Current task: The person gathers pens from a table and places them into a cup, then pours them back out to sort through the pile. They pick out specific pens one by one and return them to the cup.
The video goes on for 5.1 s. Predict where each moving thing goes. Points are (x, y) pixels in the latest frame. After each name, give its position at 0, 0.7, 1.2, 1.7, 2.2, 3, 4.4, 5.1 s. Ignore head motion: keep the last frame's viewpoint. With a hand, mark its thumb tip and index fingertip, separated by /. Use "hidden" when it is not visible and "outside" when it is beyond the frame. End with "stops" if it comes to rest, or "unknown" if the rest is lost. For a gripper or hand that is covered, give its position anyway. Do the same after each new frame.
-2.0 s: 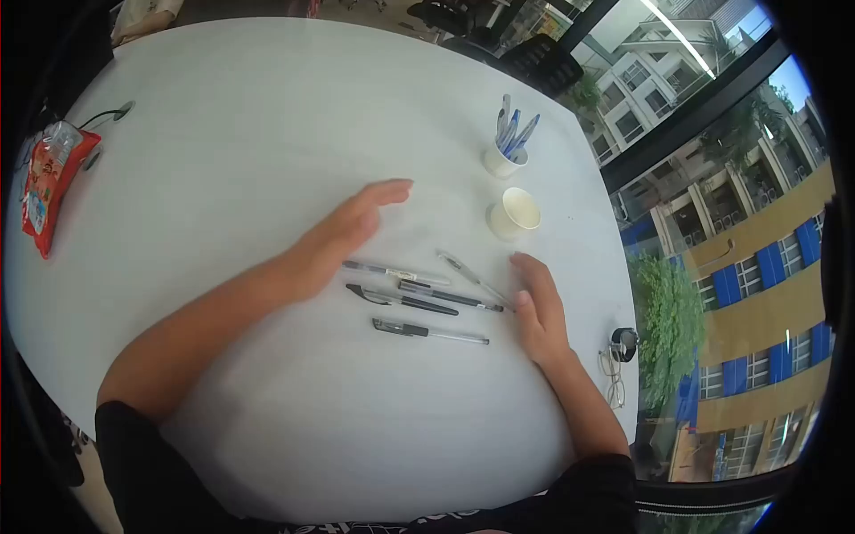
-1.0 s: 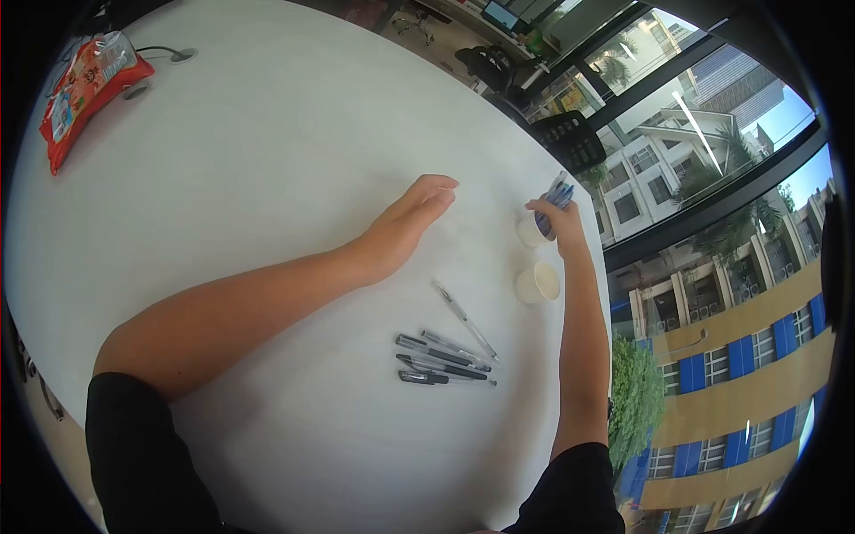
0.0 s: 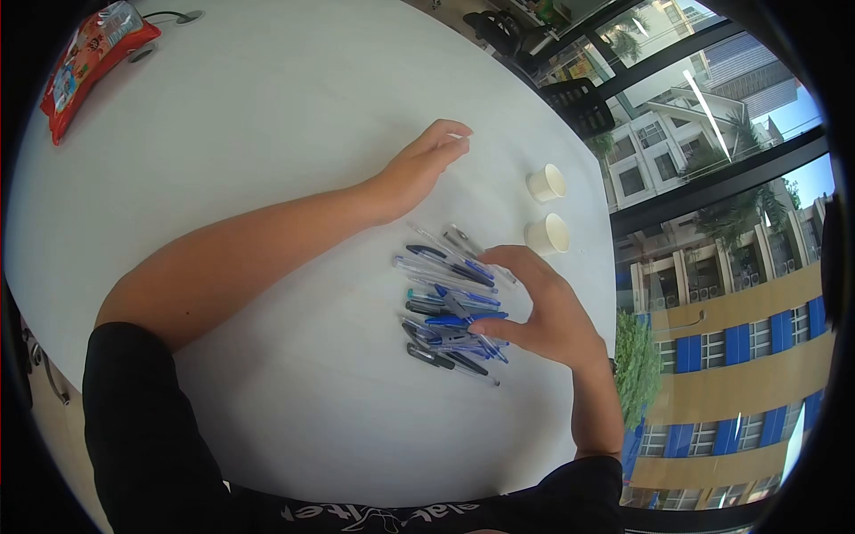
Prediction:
bunch of blue and black pens: (452, 304) (489, 340) (488, 325) (487, 353) (493, 357) (483, 360) (497, 339) (494, 329)
solid blue pen: hidden hidden (472, 322) (478, 348) (482, 355) (470, 345) (495, 303) hidden
left hand: (462, 138)/(470, 137) (492, 299)/(495, 273) (464, 273)/(450, 232) (407, 424)/(488, 320) (444, 349)/(486, 269) (414, 414)/(479, 305) (426, 384)/(471, 280) (441, 334)/(476, 292)
right hand: (473, 330)/(487, 261) (459, 371)/(487, 315) (486, 337)/(515, 275) unknown

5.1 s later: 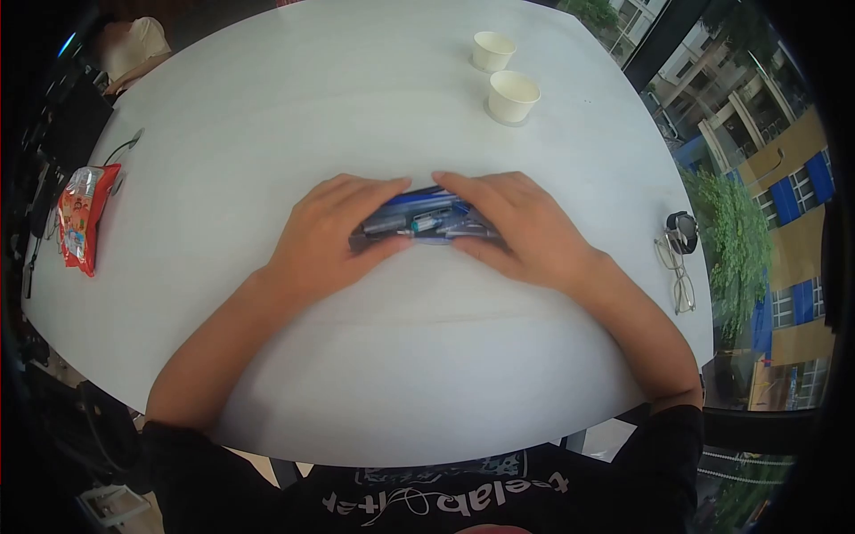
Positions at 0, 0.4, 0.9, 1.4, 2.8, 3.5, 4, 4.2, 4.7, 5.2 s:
bunch of blue and black pens: (425, 218) (427, 196) (426, 192) (421, 196) (407, 198) (415, 236) (420, 190) (419, 167) (422, 187) (426, 190)
left hand: (397, 252)/(405, 189) (385, 261)/(382, 160) (389, 275)/(372, 153) (393, 265)/(375, 144) (328, 114)/(364, 109) (375, 300)/(399, 173) (381, 216)/(408, 158) (387, 207)/(397, 128) (394, 263)/(410, 138) (405, 222)/(408, 164)
right hand: (464, 257)/(442, 181) (494, 237)/(497, 173) (515, 218)/(505, 195) (508, 196)/(495, 157) (450, 148)/(447, 138) (456, 298)/(434, 180) (457, 213)/(434, 163) (472, 188)/(449, 143) (458, 262)/(445, 141) (449, 206)/(439, 171)

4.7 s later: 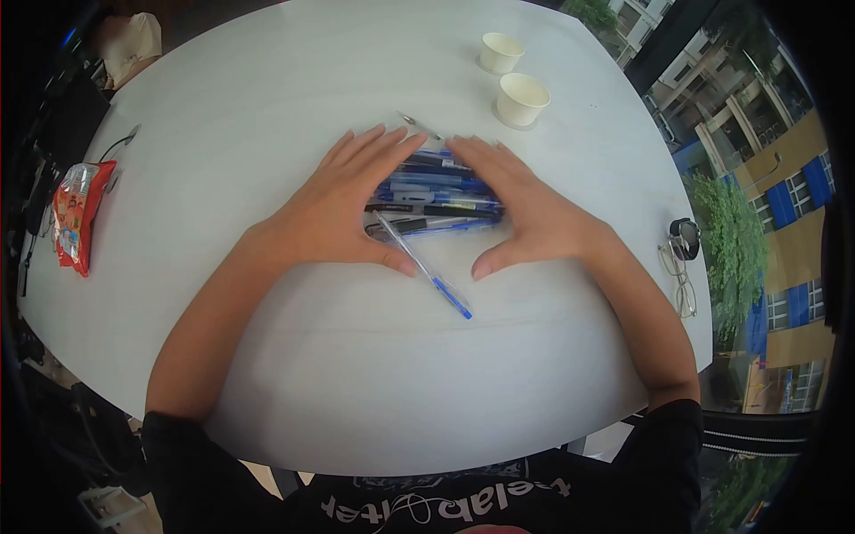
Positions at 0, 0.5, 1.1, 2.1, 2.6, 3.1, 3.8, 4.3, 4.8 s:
left hand: (402, 269)/(421, 140) (414, 227)/(419, 167) (342, 185)/(387, 146) (399, 248)/(420, 167) (373, 199)/(401, 150) (403, 233)/(415, 154) (382, 185)/(391, 141) (398, 228)/(424, 174) (399, 203)/(396, 134)
right hand: (469, 268)/(457, 144) (461, 211)/(450, 175) (455, 272)/(453, 159) (458, 243)/(445, 175) (474, 206)/(457, 163) (461, 240)/(457, 152) (467, 210)/(469, 152) (474, 235)/(455, 171) (472, 220)/(472, 146)

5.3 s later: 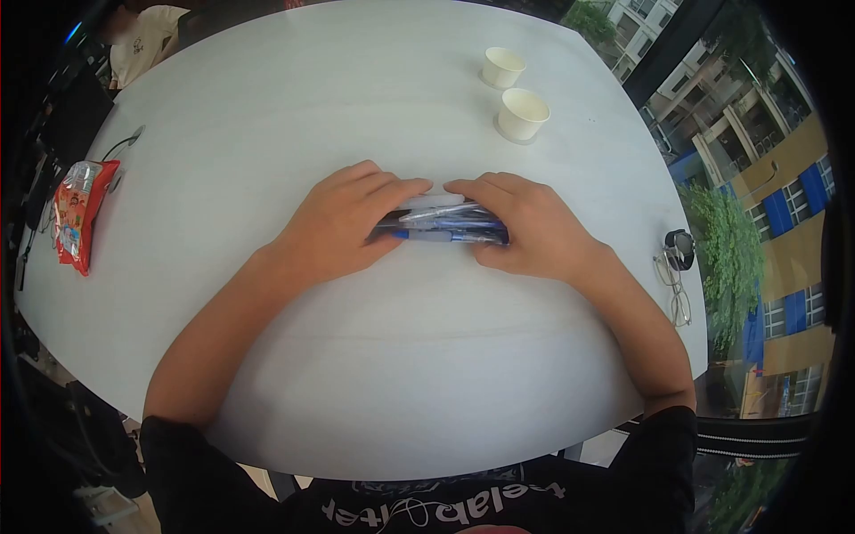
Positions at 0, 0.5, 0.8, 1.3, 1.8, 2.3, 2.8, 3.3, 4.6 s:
bunch of blue and black pens: (438, 220) (437, 198) (438, 218) (447, 200) (435, 218) (451, 202) (456, 234) stops
left hand: (404, 235)/(424, 186) (407, 239)/(415, 160) (411, 249)/(427, 188) (404, 211)/(409, 150) (409, 244)/(432, 181) (385, 185)/(403, 146) (404, 234)/(428, 217) outside (246, 190)/(246, 181)
right hand: (482, 243)/(458, 192) (474, 244)/(471, 166) (481, 249)/(456, 183) (473, 227)/(472, 164) (482, 251)/(460, 187) (484, 207)/(482, 151) (563, 155)/(561, 161) (556, 232)/(559, 229) (480, 230)/(480, 227)

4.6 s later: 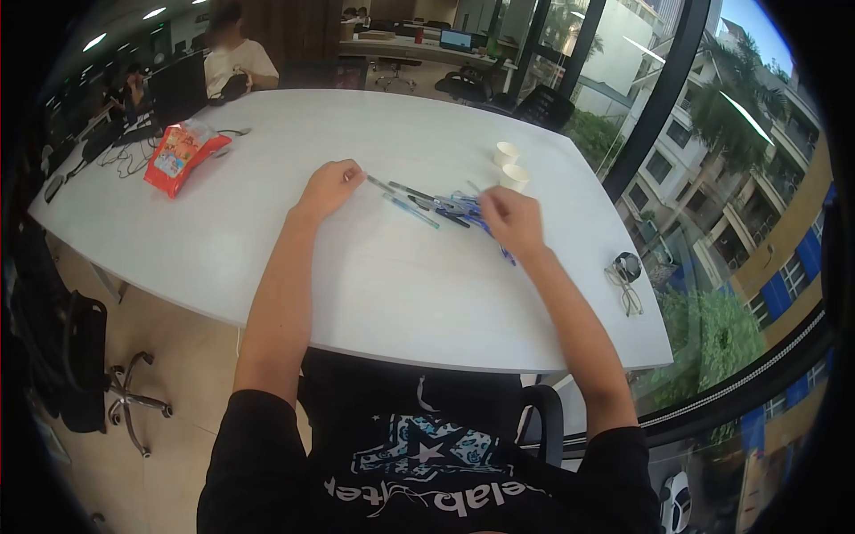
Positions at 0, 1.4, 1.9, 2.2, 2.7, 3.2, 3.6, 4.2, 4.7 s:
translucent teal pen: (412, 211) (388, 194) (408, 195) (420, 195) (408, 207) (411, 207) (420, 213) (410, 205) (409, 198)
blue pen with grey grip: (505, 251) (504, 249) (452, 188) (436, 174) (418, 187) (418, 195) (430, 201) (414, 199) (413, 192)
dark navy pen: hidden hidden hidden hidden (460, 215) (468, 186) (454, 201) (425, 190) (418, 190)
left hand: (362, 175)/(358, 174) (409, 177)/(391, 191) (468, 216)/(459, 208) (444, 202)/(446, 200) (435, 176)/(442, 181) (431, 179)/(444, 184) (443, 182)/(455, 180) (431, 179)/(433, 170) (433, 180)/(433, 168)
right hand: (484, 198)/(484, 202) (489, 234)/(505, 233) (452, 201)/(451, 211) (485, 194)/(493, 197) (475, 220)/(472, 208) (467, 202)/(469, 196) (452, 201)/(454, 205) (498, 250)/(506, 243) (495, 242)/(497, 231)

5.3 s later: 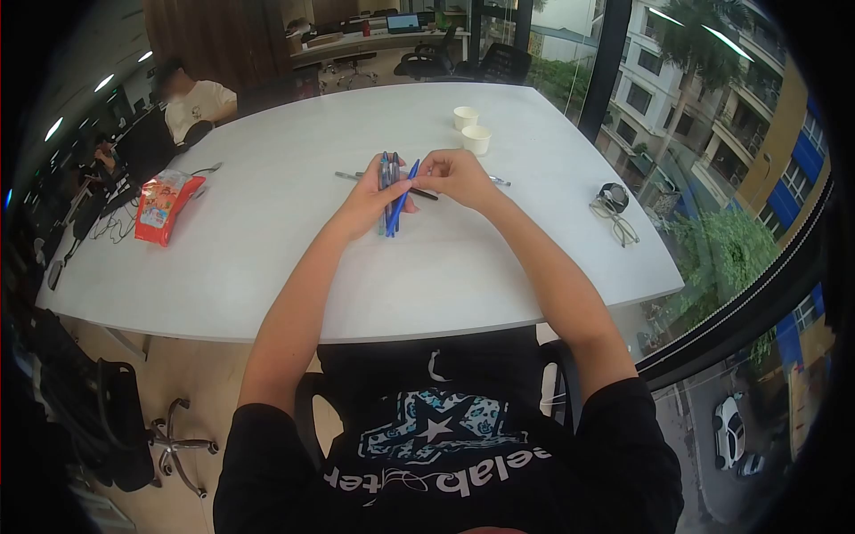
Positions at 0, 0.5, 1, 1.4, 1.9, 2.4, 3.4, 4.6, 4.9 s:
solid blue pen: (402, 196) (389, 189) (389, 186) (393, 193) (385, 185) (375, 183) (390, 184) (392, 186) (380, 187)
clear pen with blue cap: hidden (437, 186) (411, 154) (400, 188) (398, 180) (391, 177) hidden hidden hidden
clear pen with blue cap: hidden hidden hidden hidden (446, 179) (420, 145) (406, 179) (400, 183) hidden
clear blue ballpoint pen: hidden hidden hidden hidden hidden hidden (459, 169) (404, 182) (392, 180)
left hand: (409, 180)/(403, 166) (387, 166)/(383, 159) (387, 163)/(388, 155) (400, 168)/(404, 163) (402, 172)/(403, 164) (394, 166)/(395, 159) (409, 185)/(408, 173) (407, 180)/(407, 174) (397, 180)/(396, 172)
right hand: (415, 183)/(426, 183) (448, 194)/(453, 189) (428, 181)/(427, 181) (413, 207)/(415, 206) (452, 186)/(454, 182) (447, 169)/(451, 170) (473, 177)/(473, 177) (418, 189)/(430, 193) (484, 153)/(490, 158)

